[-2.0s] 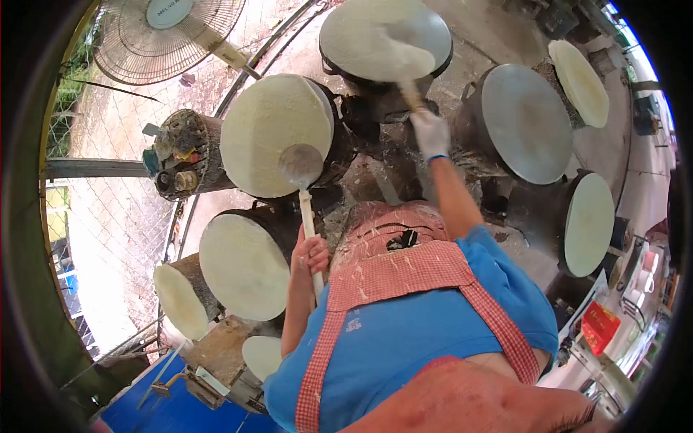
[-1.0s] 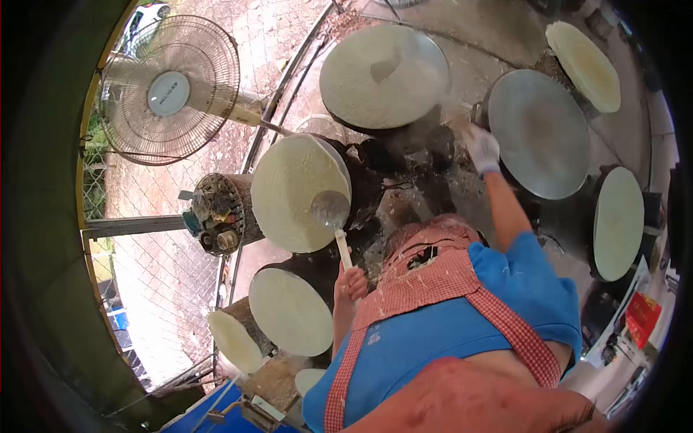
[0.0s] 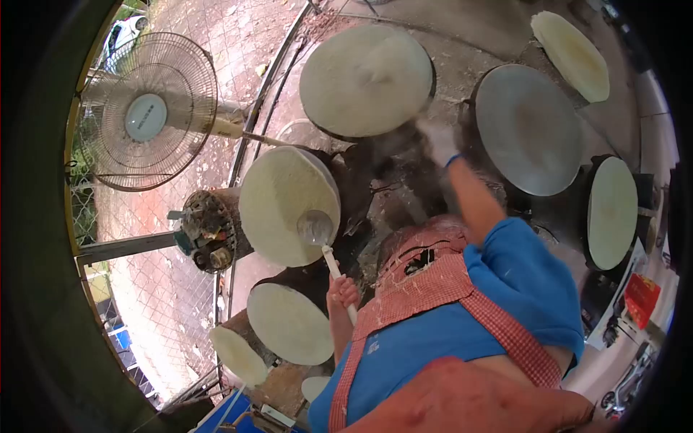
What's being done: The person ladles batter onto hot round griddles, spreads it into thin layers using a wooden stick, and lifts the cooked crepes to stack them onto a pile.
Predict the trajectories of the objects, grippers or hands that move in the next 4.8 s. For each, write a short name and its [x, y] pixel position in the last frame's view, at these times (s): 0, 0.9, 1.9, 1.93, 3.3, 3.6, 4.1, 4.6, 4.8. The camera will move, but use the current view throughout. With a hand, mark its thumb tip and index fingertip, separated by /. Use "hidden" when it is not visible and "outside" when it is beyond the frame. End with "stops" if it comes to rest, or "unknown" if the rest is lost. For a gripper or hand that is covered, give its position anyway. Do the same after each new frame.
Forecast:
metal ladle with pale handle: [329, 258] [323, 137] [375, 325] [383, 336] outside outside outside [497, 264] [551, 169]
long wooden spreading stick: [403, 105] [433, 83] [350, 243] [354, 257] outside outside outside [548, 243] [598, 203]
left hand: [341, 276]/[342, 260] [324, 140]/[329, 149] [382, 326]/[390, 329] [389, 336]/[397, 338] outside outside outside [492, 277]/[489, 290] [551, 197]/[544, 176]
right hand: [421, 125]/[419, 117] [459, 110]/[462, 108] [408, 235]/[406, 230] [406, 247]/[404, 242] outside outside [435, 420]/[431, 412] [579, 276]/[580, 269] [601, 254]/[603, 243]

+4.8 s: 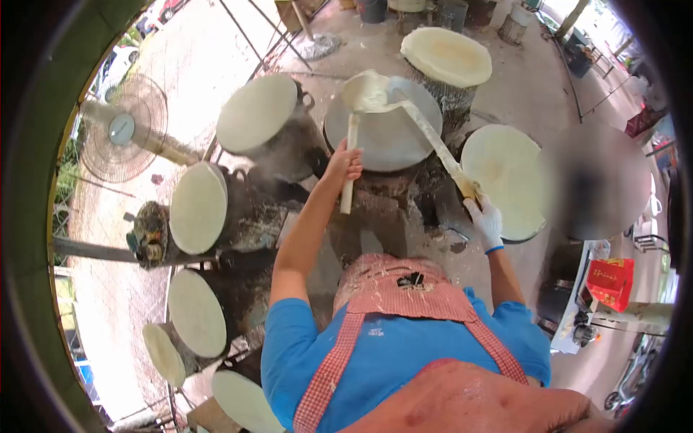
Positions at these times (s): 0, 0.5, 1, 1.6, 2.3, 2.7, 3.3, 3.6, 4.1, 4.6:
metal ladle with pale handle: [354, 128] [365, 101] [311, 142] [301, 161] [296, 208] [300, 221] [293, 239] [296, 255] [282, 255] [262, 259]
long wooden spreading stick: [440, 149] [417, 108] [420, 116] [380, 120] [379, 115] [382, 119] [387, 107] [388, 137] [417, 160] [359, 182]
left hand: [361, 150]/[355, 137] [363, 120]/[362, 97] [304, 168]/[302, 147] [299, 186]/[295, 163] [306, 225]/[301, 217] [310, 241]/[304, 232] [305, 253]/[299, 251] [302, 274]/[305, 274] [283, 270]/[285, 271] [263, 275]/[263, 262]
right hand: [467, 200]/[474, 193] [424, 155]/[428, 151] [428, 142]/[429, 143] [397, 148]/[396, 146] [410, 134]/[407, 136] [419, 133]/[416, 134] [414, 112]/[409, 113] [432, 131]/[430, 135] [467, 164]/[466, 167] [370, 220]/[377, 214]

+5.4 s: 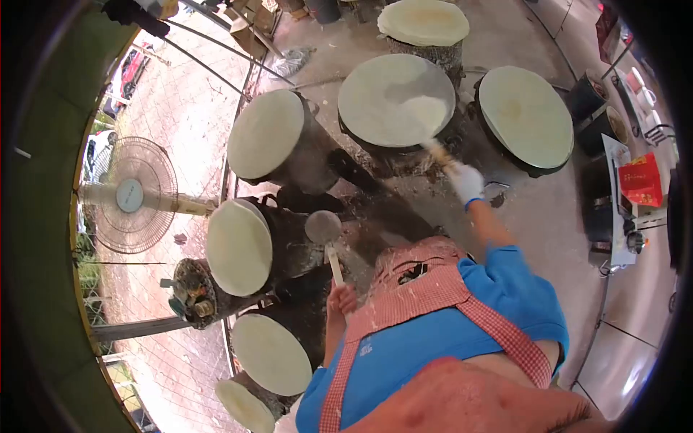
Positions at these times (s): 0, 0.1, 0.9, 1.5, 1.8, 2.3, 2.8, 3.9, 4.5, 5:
metal ladle with pale handle: [332, 258] [334, 257] [367, 236] [340, 249] [339, 240] [348, 154] [359, 165] [393, 206] [361, 200] [363, 178]
long wooden spreading stick: [422, 139] [442, 123] [433, 72] [430, 118] [446, 76] [436, 115] [422, 143] [482, 73] outside outside
large thin round crepe: [526, 117] [526, 117] [526, 117] [526, 117] [526, 117] [526, 117] [526, 117] [527, 112] [529, 29] [435, 2]
left hand: [339, 288]/[342, 276] [340, 285]/[341, 269] [370, 254]/[368, 262] [341, 262]/[340, 266] [339, 254]/[336, 265] [350, 160]/[345, 170] [364, 176]/[371, 176] [387, 217]/[403, 211] [358, 212]/[369, 204] [361, 191]/[370, 178]
right hand: [444, 166]/[446, 164] [458, 151]/[458, 148] [458, 101]/[459, 99] [445, 140]/[445, 134] [464, 107]/[465, 106] [461, 137]/[464, 134] [457, 178]/[457, 165] [527, 112]/[530, 109] outside outside

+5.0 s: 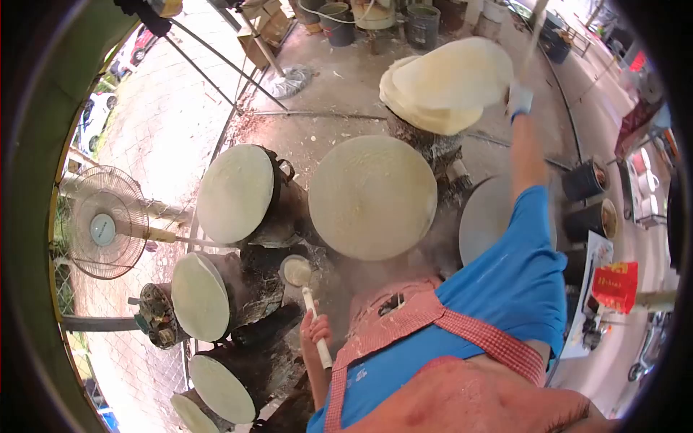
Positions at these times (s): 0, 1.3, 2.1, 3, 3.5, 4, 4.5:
metal ladle with pale handle: [310, 302] [330, 429] [286, 413] [278, 354] [294, 316] [295, 330] outside
long wooden spreading stick: [533, 43] [238, 343] [176, 263] [270, 61] [389, 75] [380, 107] [272, 392]
large thin round crepe: [453, 76] [436, 93] [436, 93] [436, 93] hidden hidden hidden
large thin round crepe: [200, 297] [200, 297] [202, 298] [334, 148] [439, 67] [430, 91] [430, 91]
left hand: [306, 313]/[316, 306] [336, 429]/[336, 427] [297, 417]/[289, 411] [278, 363]/[283, 355] [291, 325]/[301, 318] [295, 343]/[301, 333] outside
right hand: [511, 81]/[507, 91] [269, 333]/[270, 323] [202, 273]/[209, 264] [337, 91]/[340, 81] [421, 76]/[422, 73] [404, 124]/[411, 111] [287, 357]/[286, 352]

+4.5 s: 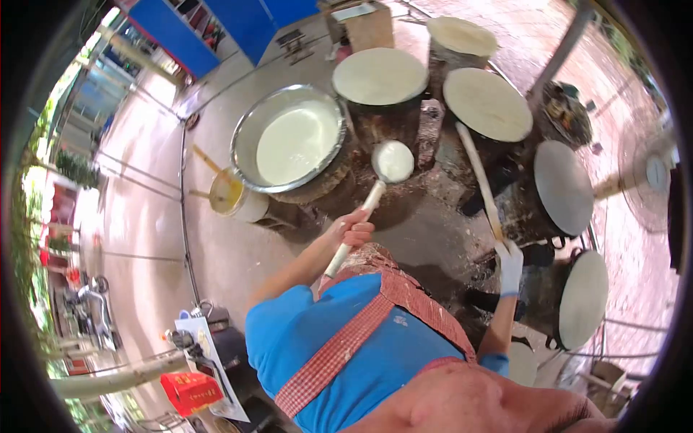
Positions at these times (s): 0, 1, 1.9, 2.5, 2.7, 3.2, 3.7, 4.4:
metal ladle with pale handle: [374, 197] [282, 167] [256, 89] [362, 367] outside outside [399, 396] [402, 382]
long wooden spreading stick: [481, 182] [305, 164] [311, 129] [313, 375] [277, 429] outside outside outside
left hand: [364, 211]/[373, 206] [281, 166]/[281, 172] [254, 89]/[255, 92] [361, 356]/[352, 366] [350, 423]/[358, 425] [373, 431]/outside [394, 376]/[405, 394] [391, 357]/[406, 373]
right hand: [499, 244]/[498, 242] [320, 178]/[334, 178] [319, 167]/[332, 169] [260, 371]/[262, 374] [242, 397]/[244, 399] [287, 415]/[291, 413] [302, 426]/[304, 427] [305, 426]/[305, 423]

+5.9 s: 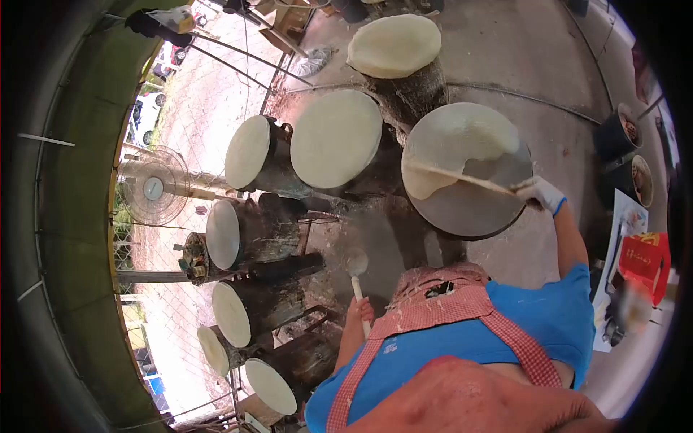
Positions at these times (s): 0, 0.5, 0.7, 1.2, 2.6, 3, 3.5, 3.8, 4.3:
metal ladle with pale handle: [357, 288] [360, 303] [354, 306] [333, 290] [343, 299] [360, 296] [351, 296] [343, 294] [354, 249]
long wooden spreading stick: [468, 180] [478, 185] [440, 180] [464, 247] [493, 235] [516, 219] [501, 214] [477, 216] [520, 209]
left hand: [366, 298]/[361, 299] [365, 310]/[361, 319] [358, 315]/[355, 320] [335, 300]/[333, 301] [337, 311]/[346, 310] [356, 308]/[347, 315] [346, 306]/[339, 314] [340, 301]/[332, 307] [349, 258]/[342, 266]
right hand: [514, 189]/[509, 188] [525, 191]/[521, 191] [496, 183]/[490, 181] [464, 302]/[469, 295] [486, 279]/[493, 272] [514, 256]/[518, 248] [505, 241]/[504, 237] [480, 259]/[482, 253] [513, 243]/[517, 239]

